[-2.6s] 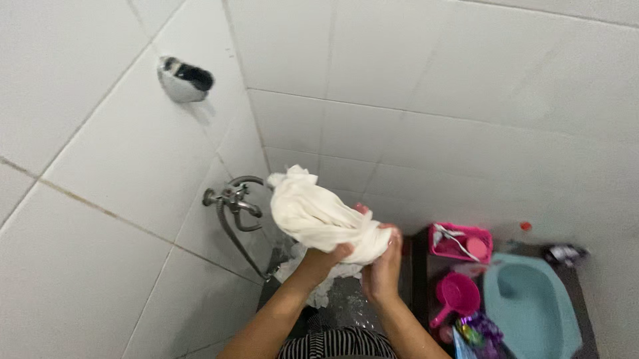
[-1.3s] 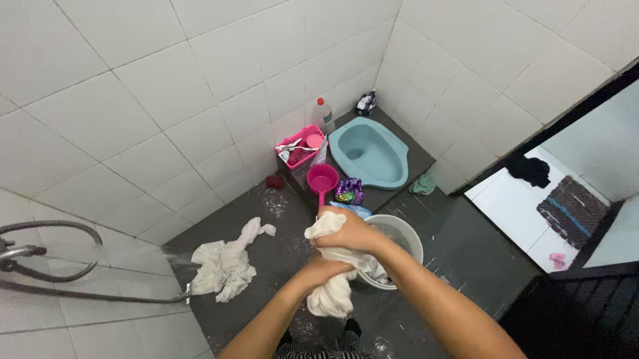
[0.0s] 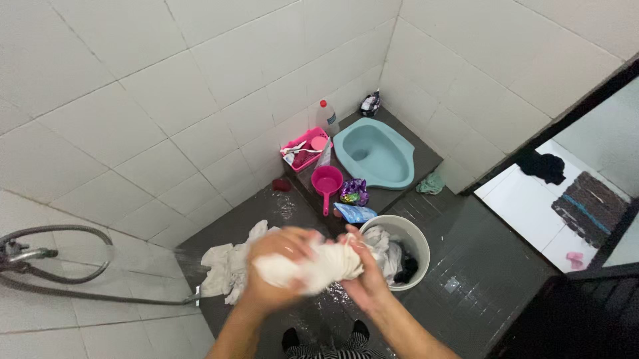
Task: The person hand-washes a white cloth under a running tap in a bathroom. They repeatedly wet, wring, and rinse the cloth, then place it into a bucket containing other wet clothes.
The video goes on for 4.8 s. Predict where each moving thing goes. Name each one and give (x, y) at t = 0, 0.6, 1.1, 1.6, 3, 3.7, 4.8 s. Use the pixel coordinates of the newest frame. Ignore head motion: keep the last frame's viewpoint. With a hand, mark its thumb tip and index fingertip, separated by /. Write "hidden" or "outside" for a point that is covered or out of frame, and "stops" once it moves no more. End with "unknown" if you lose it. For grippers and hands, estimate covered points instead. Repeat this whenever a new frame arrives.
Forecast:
white cloth: (315, 267) (340, 303) (331, 284) (369, 264) (350, 282) (357, 254) (323, 261)
left hand: (309, 280)/(302, 258) (380, 342)/(379, 336) (350, 329)/(346, 323) (333, 295)/(328, 290) (312, 248)/(307, 238) (283, 268)/(290, 265) (335, 295)/(353, 250)
right hand: (354, 244)/(345, 235) (304, 283)/(308, 279) (302, 249)/(310, 252) (429, 222)/(403, 225) (378, 270)/(375, 273) (445, 223)/(440, 219) (332, 268)/(328, 261)

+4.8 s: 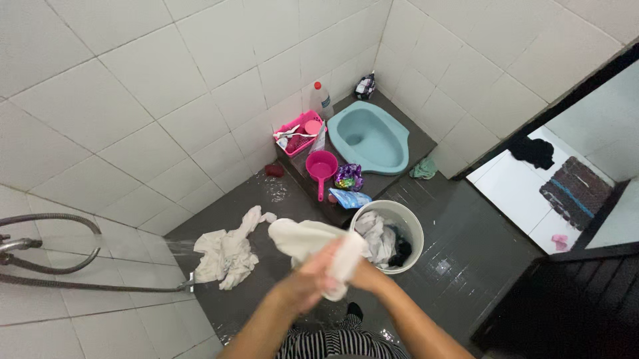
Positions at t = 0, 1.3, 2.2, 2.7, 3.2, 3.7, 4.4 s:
white cloth: (318, 249) (421, 279) (389, 259) (357, 245) (405, 252) (401, 260) (368, 264)
left hand: (330, 283)/(348, 238) (347, 263)/(337, 251) (372, 236)/(389, 239) (315, 198)/(331, 201) (377, 251)/(366, 223) (368, 220)/(398, 224) (357, 264)/(352, 246)
right hand: (326, 256)/(322, 249) (486, 271)/(476, 267) (437, 270)/(460, 244) (400, 266)/(389, 243) (422, 264)/(418, 236) (442, 252)/(458, 231) (383, 228)/(369, 234)

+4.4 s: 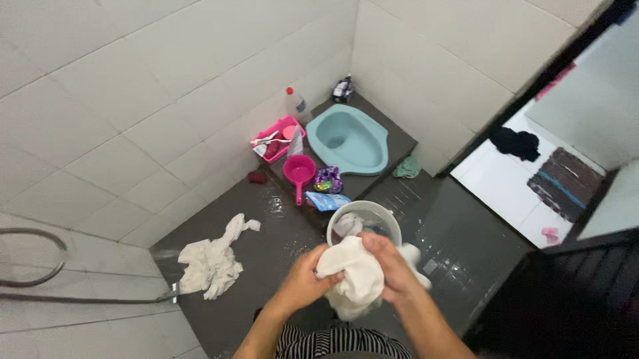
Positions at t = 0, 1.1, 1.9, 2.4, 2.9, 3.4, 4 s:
white cloth: (355, 275) (247, 264) (205, 284) (184, 288) (178, 298) (250, 290) (220, 265)
left hand: (344, 275)/(339, 257) (223, 280)/(220, 265) (124, 241)/(140, 244) (141, 269)/(151, 270) (133, 274)/(119, 254) (233, 259)/(234, 251) (177, 286)/(174, 273)
right hand: (368, 238)/(355, 244) (272, 262)/(266, 259) (271, 265)/(277, 247) (207, 292)/(209, 272) (205, 288)/(234, 290) (246, 327)/(246, 319) (277, 245)/(282, 236)

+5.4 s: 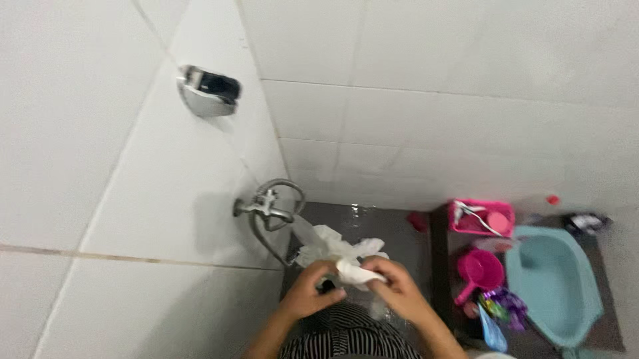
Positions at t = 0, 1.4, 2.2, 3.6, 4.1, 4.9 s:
white cloth: (357, 275) (303, 227) (301, 221) (326, 214) (361, 299) (448, 344)
left hand: (347, 299)/(341, 272) (292, 218)/(287, 214) (284, 209)/(296, 216) (280, 236)/(308, 229) (356, 264)/(384, 271) outside/(447, 349)
right hand: (371, 281)/(362, 270) (293, 214)/(292, 204) (299, 220)/(294, 206) (337, 167)/(341, 159) (407, 351)/(394, 317) (465, 325)/(486, 320)

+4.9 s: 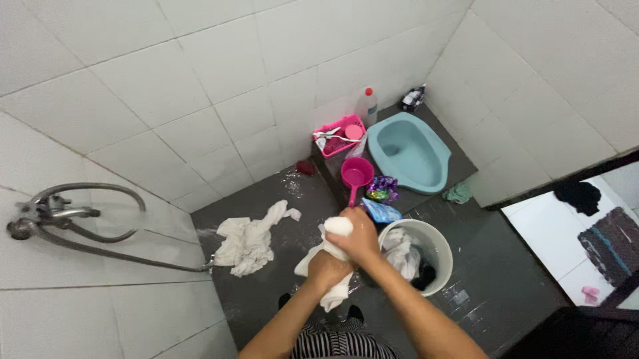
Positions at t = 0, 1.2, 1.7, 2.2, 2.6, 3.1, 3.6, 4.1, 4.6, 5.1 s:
white cloth: (332, 257) (406, 271) (428, 298) (391, 306) (403, 274) (394, 280) (360, 276) (382, 281) (386, 311) (397, 286)
left hand: (357, 269)/(345, 261) (376, 230)/(404, 236) (461, 327)/(452, 298) (442, 357)/(435, 347) (411, 321)/(409, 291) (348, 253)/(375, 261) (315, 237)/(328, 230) (330, 249)/(321, 249) (450, 285)/(425, 277) (428, 256)/(407, 257)
right hand: (327, 234)/(339, 220) (427, 352)/(427, 347) (404, 269)/(396, 249) (363, 283)/(365, 290) (425, 224)/(422, 223) (414, 345)/(397, 332) (419, 347)/(418, 338) (422, 319)/(430, 280) (398, 261)/(376, 263) (410, 272)/(417, 250)

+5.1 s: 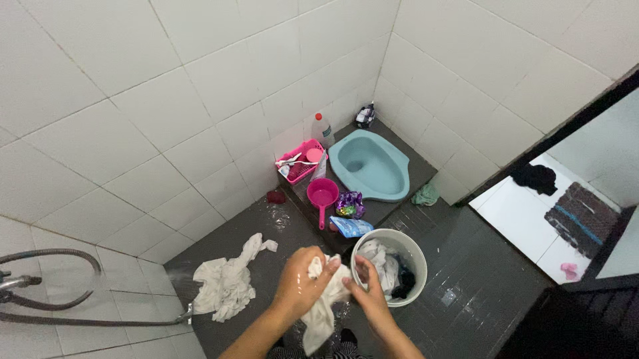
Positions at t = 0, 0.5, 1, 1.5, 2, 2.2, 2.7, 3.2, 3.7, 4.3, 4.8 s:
white cloth: (324, 297) (334, 295) (331, 296) (406, 284) (406, 297) (411, 286) (370, 297) (360, 296) (356, 291) (399, 273) (356, 258)
left hand: (337, 263)/(322, 267) (299, 278)/(288, 273) (384, 293)/(379, 282) (303, 289)/(299, 273) (388, 311)/(387, 292) (370, 269)/(375, 263) (470, 333)/(474, 333) (314, 251)/(298, 246) (262, 264)/(252, 265) (390, 254)/(389, 245) (354, 240)/(358, 237)
right hand: (343, 282)/(353, 259) (417, 267)/(414, 266) (365, 311)/(364, 298) (535, 272)/(527, 267) (433, 284)/(431, 275) (492, 254)/(503, 246) (353, 297)/(344, 296) (396, 273)/(392, 268) (442, 282)/(443, 266) (409, 226)/(407, 219) (397, 227)/(389, 224)

